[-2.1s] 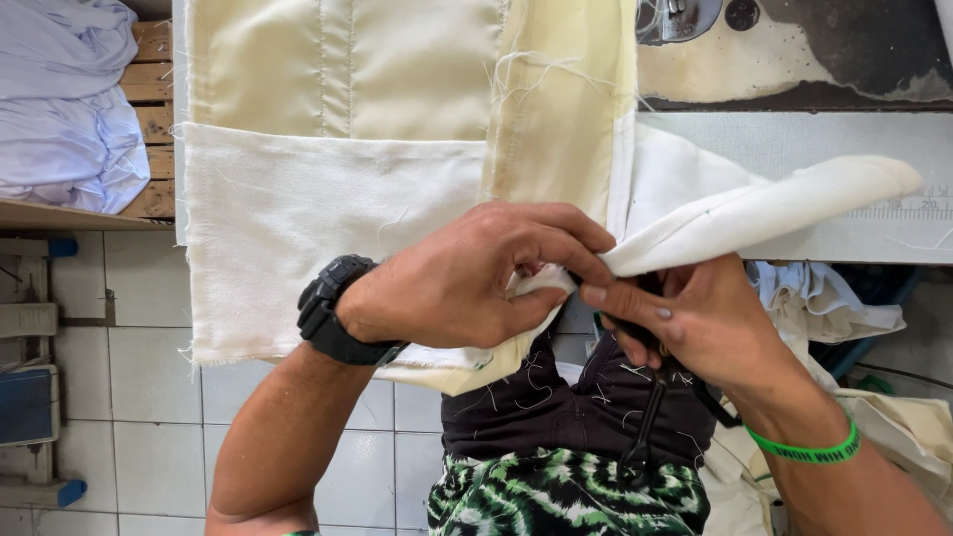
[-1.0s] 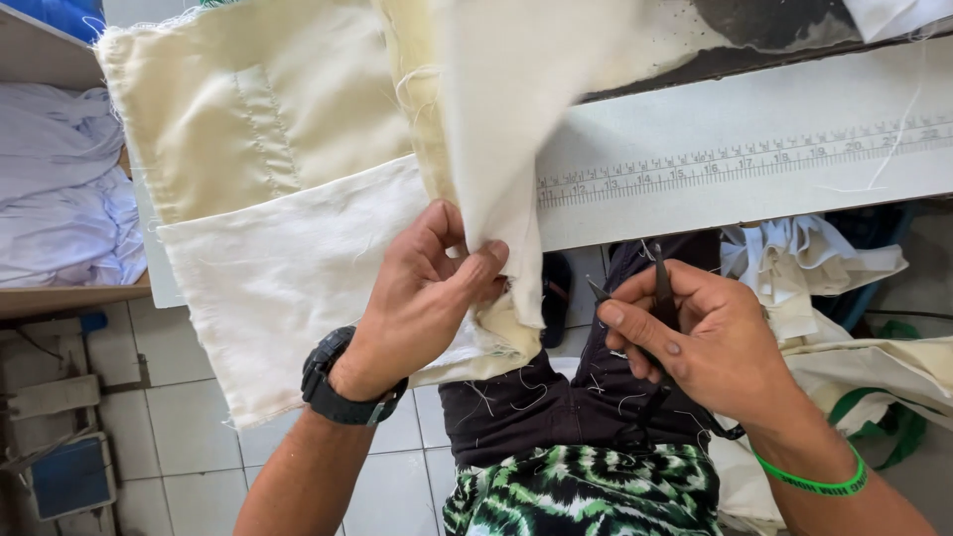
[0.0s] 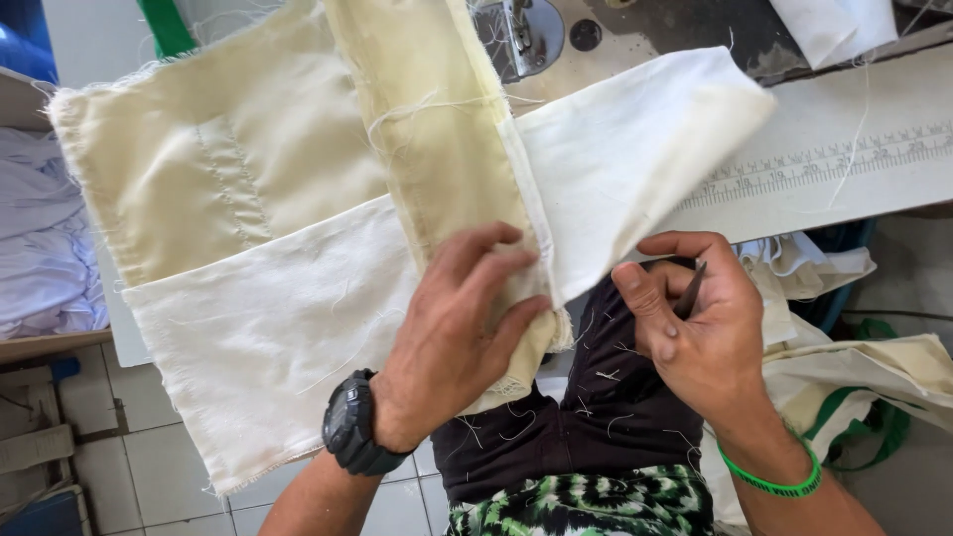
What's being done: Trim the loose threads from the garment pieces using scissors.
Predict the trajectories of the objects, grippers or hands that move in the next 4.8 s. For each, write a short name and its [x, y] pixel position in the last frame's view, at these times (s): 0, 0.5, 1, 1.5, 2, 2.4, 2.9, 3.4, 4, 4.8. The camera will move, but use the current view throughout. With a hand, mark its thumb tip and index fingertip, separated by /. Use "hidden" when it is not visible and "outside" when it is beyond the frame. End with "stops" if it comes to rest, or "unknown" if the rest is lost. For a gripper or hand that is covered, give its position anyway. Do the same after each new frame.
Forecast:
cream and white sewn fabric piece: [380, 211] [382, 211] [384, 199] [375, 198] [415, 181] [494, 180] [506, 183] [480, 171] [359, 226] [393, 212]
black scissors: [685, 305] [635, 313] [634, 311] [638, 332] [614, 336] [674, 326] [741, 315] [555, 264] [598, 392] [637, 355]
left hand: [547, 301]/[534, 255] [543, 303]/[544, 270] [606, 402]/[588, 342] [528, 304]/[549, 346] [529, 321]/[549, 295] [524, 316]/[526, 285] [475, 320]/[458, 303] [494, 318]/[487, 310] [490, 305]/[515, 323] [526, 312]/[541, 303]
right hand: [622, 272]/[638, 262] [572, 296]/[575, 302] [572, 290]/[568, 301] [570, 293]/[578, 272] [563, 301]/[561, 280] [633, 246]/[623, 233] [694, 253]/[723, 200] [516, 241]/[537, 236] [598, 411]/[565, 403] [577, 339]/[602, 317]

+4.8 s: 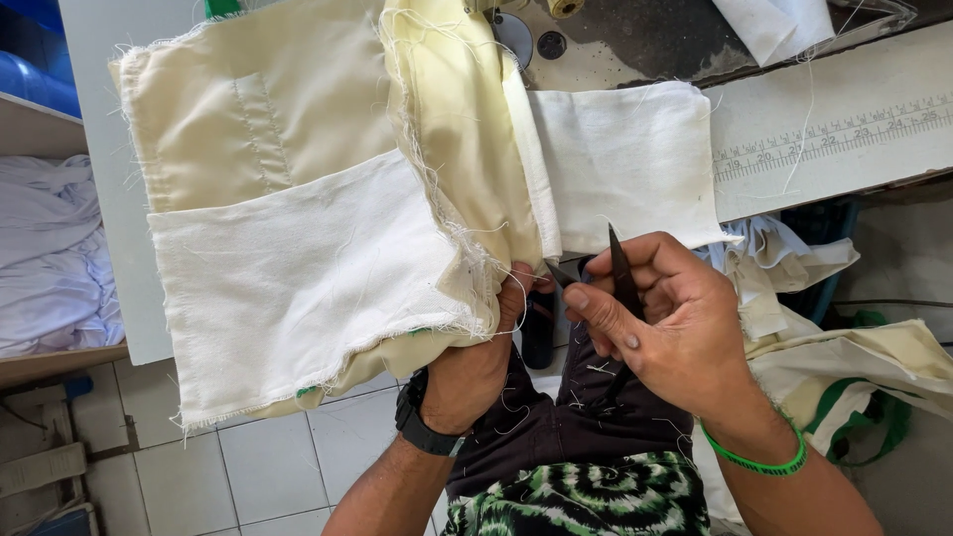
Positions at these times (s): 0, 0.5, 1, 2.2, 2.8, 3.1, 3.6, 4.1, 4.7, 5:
cream and white sewn fabric piece: [387, 182] [394, 180] [407, 192] [381, 185] [383, 183] [387, 183] [391, 184] [402, 173] [399, 173] hidden
black scissors: [628, 313] [628, 312] [699, 290] [615, 319] [636, 296] [631, 293] [622, 302] [620, 274] [610, 269] [632, 246]
left hand: [519, 276]/[534, 270] [525, 271]/[536, 260] [503, 319]/[537, 299] [521, 264]/[538, 282] [528, 277]/[541, 263] [538, 283]/[556, 248] [529, 275]/[563, 244] unknown
right hand: [570, 300]/[593, 279] [576, 293]/[593, 276] [685, 209]/[682, 225] [584, 294]/[615, 305] [571, 283]/[613, 263] [567, 271]/[610, 256] [581, 246]/[608, 246] [555, 273]/[551, 246] [558, 251]/[560, 253] [602, 253]/[592, 248]

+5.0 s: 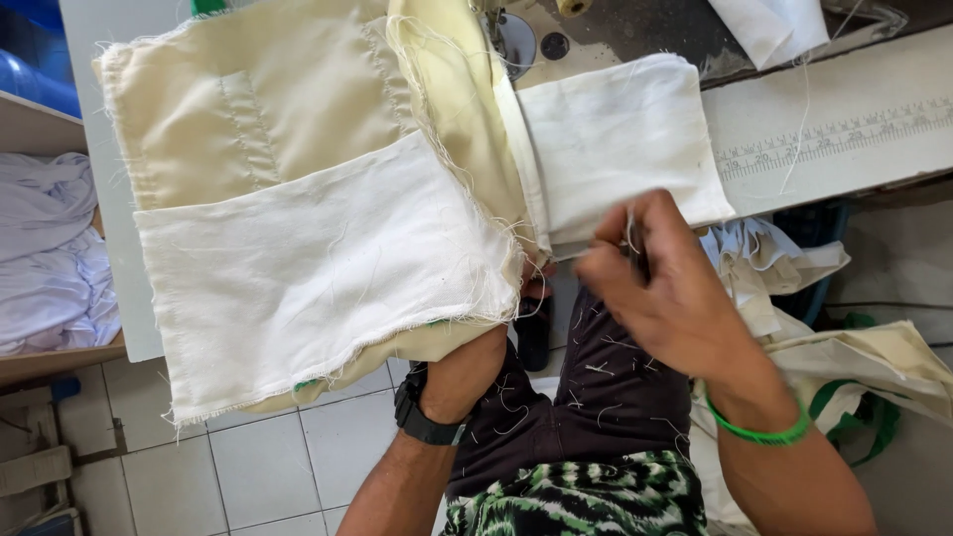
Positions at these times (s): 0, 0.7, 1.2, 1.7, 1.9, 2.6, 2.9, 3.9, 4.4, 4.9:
cream and white sewn fabric piece: hidden hidden hidden hidden hidden [401, 171] [399, 172] [393, 173] [416, 185] [412, 173]
black scissors: [636, 250] [625, 298] [616, 296] [598, 298] [634, 338] [594, 277] [625, 246] [616, 291] [630, 292] [639, 269]
right hand: [607, 257]/[596, 252] [575, 280]/[591, 271] [566, 271]/[581, 263] [551, 248]/[563, 246] [584, 267]/[576, 259] [549, 244]/[548, 235] [555, 246]/[573, 234] [566, 271]/[580, 267] [615, 217]/[610, 231] [569, 259]/[568, 235]

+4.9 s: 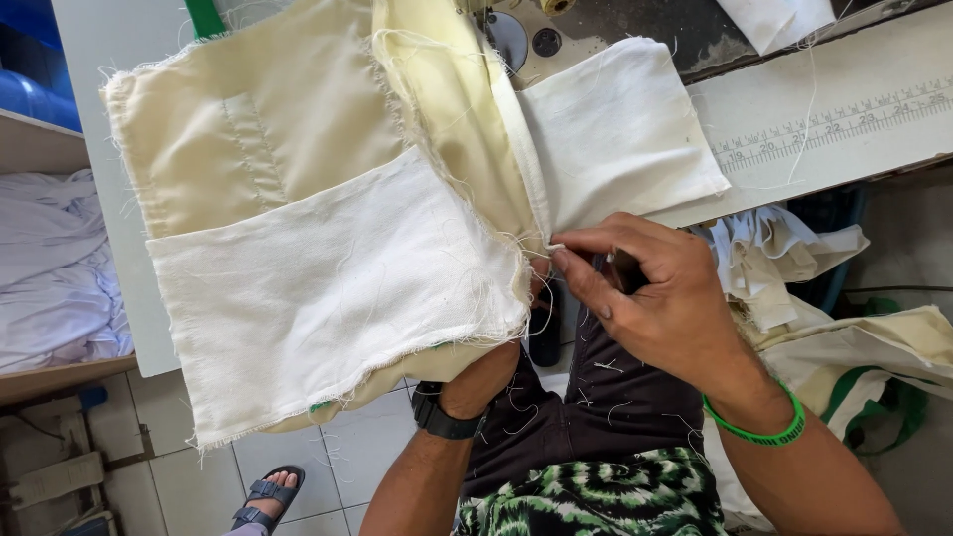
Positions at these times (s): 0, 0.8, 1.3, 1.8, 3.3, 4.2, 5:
cream and white sewn fabric piece: [399, 182] [402, 176] [399, 185] [380, 194] [395, 192] [370, 219] [384, 228]
black scissors: [625, 275] [622, 261] [609, 267] [621, 318] [618, 277] [601, 291] [615, 291]
left hand: [497, 297]/[497, 263] [483, 289]/[492, 258] [489, 299]/[513, 263] [508, 283]/[514, 300] [470, 277]/[481, 250] [507, 334]/[497, 294] [509, 303]/[516, 337]
right hand: [554, 268]/[552, 243] [551, 252]/[550, 254] [541, 252]/[546, 253] [585, 317]/[585, 320] [554, 268]/[549, 254] [526, 287]/[527, 272] [541, 282]/[546, 272]

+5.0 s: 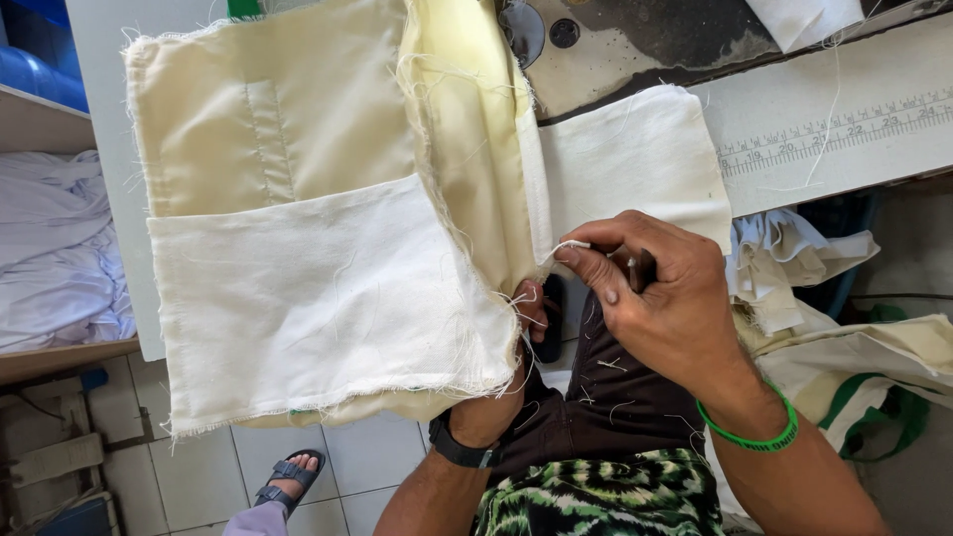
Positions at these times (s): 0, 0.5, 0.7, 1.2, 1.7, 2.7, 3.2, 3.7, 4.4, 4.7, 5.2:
cream and white sewn fabric piece: [402, 199] [399, 199] [403, 200] [410, 198] [420, 201] [420, 204] [395, 214] [411, 217] [420, 217] [420, 215] [428, 216]
black scissors: [637, 268] [685, 329] [714, 341] [701, 328] [694, 326] [662, 252] [634, 312] [669, 260] [715, 353] [721, 352] [727, 350]
left hand: [524, 281]/[530, 316] [536, 270]/[550, 309] [547, 271]/[554, 304] [567, 297]/[567, 276] [571, 289]/[577, 303] [560, 324]/[539, 279] [551, 305]/[541, 281] [532, 275]/[534, 330] [557, 268]/[554, 335] [561, 312]/[566, 268] [565, 277]/[572, 312]
right hand: [562, 258]/[567, 247] [639, 320]/[632, 291] [601, 304]/[642, 273] [602, 281]/[626, 259] [587, 273]/[608, 226] [594, 252]/[593, 239] [558, 304]/[555, 291] [611, 279]/[637, 219] [616, 301]/[640, 274] [618, 297]/[638, 266] [620, 296]/[632, 275]

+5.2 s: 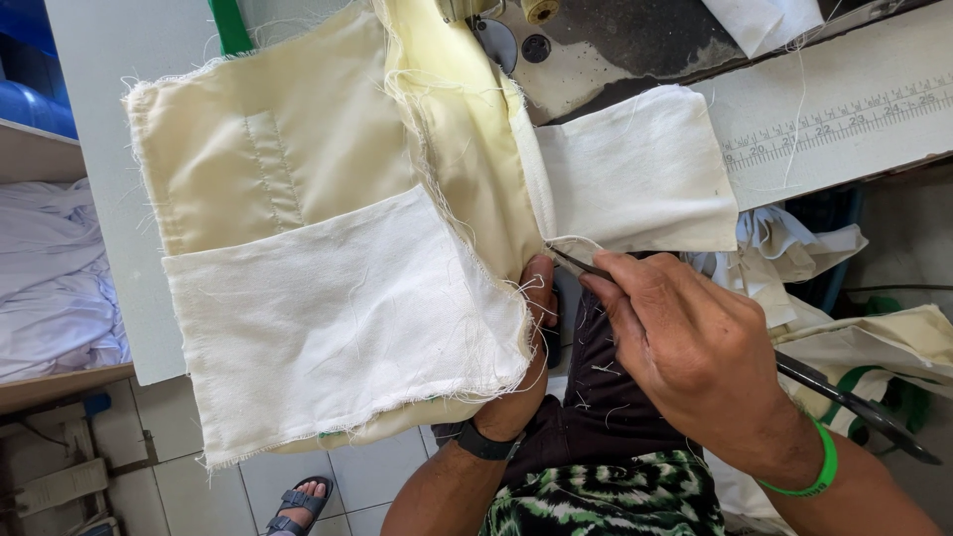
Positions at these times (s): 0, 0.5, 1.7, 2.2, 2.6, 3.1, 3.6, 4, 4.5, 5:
cream and white sewn fabric piece: [408, 211] [402, 213] [407, 203] [354, 222] [349, 228] [344, 235] [342, 235] [349, 225] [381, 214] [382, 209]
black scissors: [697, 322] [692, 314] [619, 299] [598, 280] [584, 301] [576, 311] [598, 293] [681, 253] [655, 339] [634, 320]
left hand: [544, 265]/[554, 299] [536, 253]/[541, 322] [498, 288]/[523, 288] [432, 360]/[475, 283] [521, 315]/[553, 327] [497, 303]/[544, 287] [464, 288]/[430, 260] [492, 276]/[437, 245] [504, 257]/[523, 230] [536, 247]/[497, 209]
right hand: [594, 277]/[603, 255] [585, 271]/[597, 249] [547, 277]/[549, 266] [520, 275]/[526, 275] [502, 307]/[506, 291] [505, 318]/[505, 311] [513, 297]/[516, 296] [670, 275]/[638, 255] [603, 337]/[588, 269] [566, 318]/[582, 273]

